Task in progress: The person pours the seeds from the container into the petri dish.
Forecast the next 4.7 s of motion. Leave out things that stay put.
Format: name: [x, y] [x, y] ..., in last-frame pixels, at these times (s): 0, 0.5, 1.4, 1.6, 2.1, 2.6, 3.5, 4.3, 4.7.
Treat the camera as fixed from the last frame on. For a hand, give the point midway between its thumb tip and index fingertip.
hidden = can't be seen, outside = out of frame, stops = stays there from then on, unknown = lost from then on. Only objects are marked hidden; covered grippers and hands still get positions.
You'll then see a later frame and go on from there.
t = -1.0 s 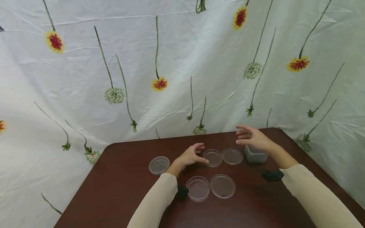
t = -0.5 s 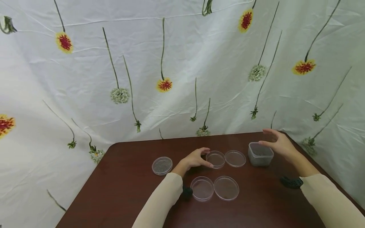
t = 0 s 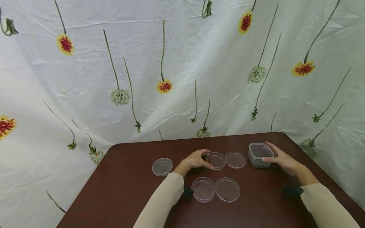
clear square plastic seed container: [261, 155] [261, 156] [256, 150] [251, 148] [241, 145] [234, 144] [227, 144] [226, 143] [224, 144]
right hand: [256, 149] [256, 151] [250, 144] [245, 143] [235, 140] [229, 139] [221, 140] [219, 141] [218, 141]

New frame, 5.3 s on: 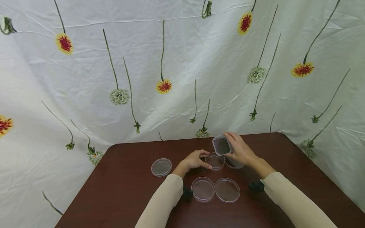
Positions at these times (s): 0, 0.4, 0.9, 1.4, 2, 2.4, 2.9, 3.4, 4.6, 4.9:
right hand: [216, 144] [216, 145] [214, 145] [213, 146] [212, 146] [212, 146] [215, 147] [215, 145] [218, 138] [219, 137]

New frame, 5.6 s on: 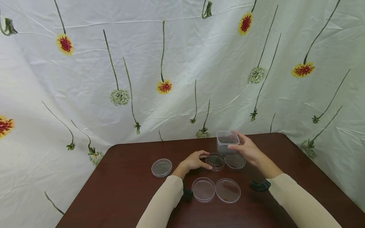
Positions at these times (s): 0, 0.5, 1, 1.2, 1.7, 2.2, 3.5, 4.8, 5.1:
clear square plastic seed container: [228, 142] [240, 144] [251, 147] [257, 147] [267, 153] [273, 157] stops
right hand: [223, 138] [235, 140] [246, 142] [251, 143] [261, 148] [267, 153] [257, 134] [231, 142] [227, 147]

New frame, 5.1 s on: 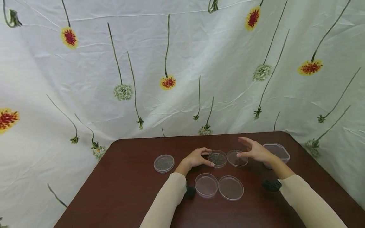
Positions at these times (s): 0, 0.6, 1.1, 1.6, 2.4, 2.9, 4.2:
clear round petri dish lid: [238, 158] [238, 158] [237, 158] [233, 155] [220, 156] [217, 157] [217, 158]
right hand: [230, 145] [231, 159] [230, 157] [223, 151] [213, 153] stops

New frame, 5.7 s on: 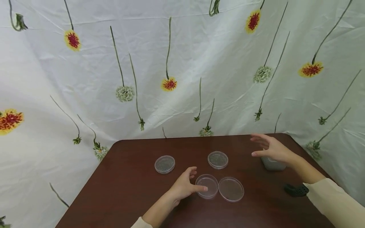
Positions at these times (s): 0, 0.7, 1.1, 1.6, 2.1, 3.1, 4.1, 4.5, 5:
clear square plastic seed container: [274, 159] [274, 159] [276, 158] [276, 158] [275, 156] [260, 149] [240, 151] [231, 155] [224, 157]
left hand: [195, 176] [195, 187] stops
right hand: [244, 143] [266, 141] [270, 151] [269, 153] [268, 151] [254, 144] [234, 147] [225, 152] [217, 156]

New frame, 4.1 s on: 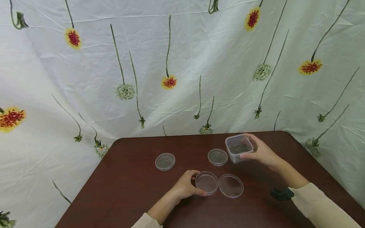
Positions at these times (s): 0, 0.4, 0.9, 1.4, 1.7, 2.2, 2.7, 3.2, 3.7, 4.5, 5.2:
clear square plastic seed container: [240, 148] [230, 153] [223, 154] [215, 161] [214, 162] [213, 164] stops
right hand: [234, 145] [224, 150] [217, 153] [208, 160] [207, 162] [207, 163] [206, 165] stops

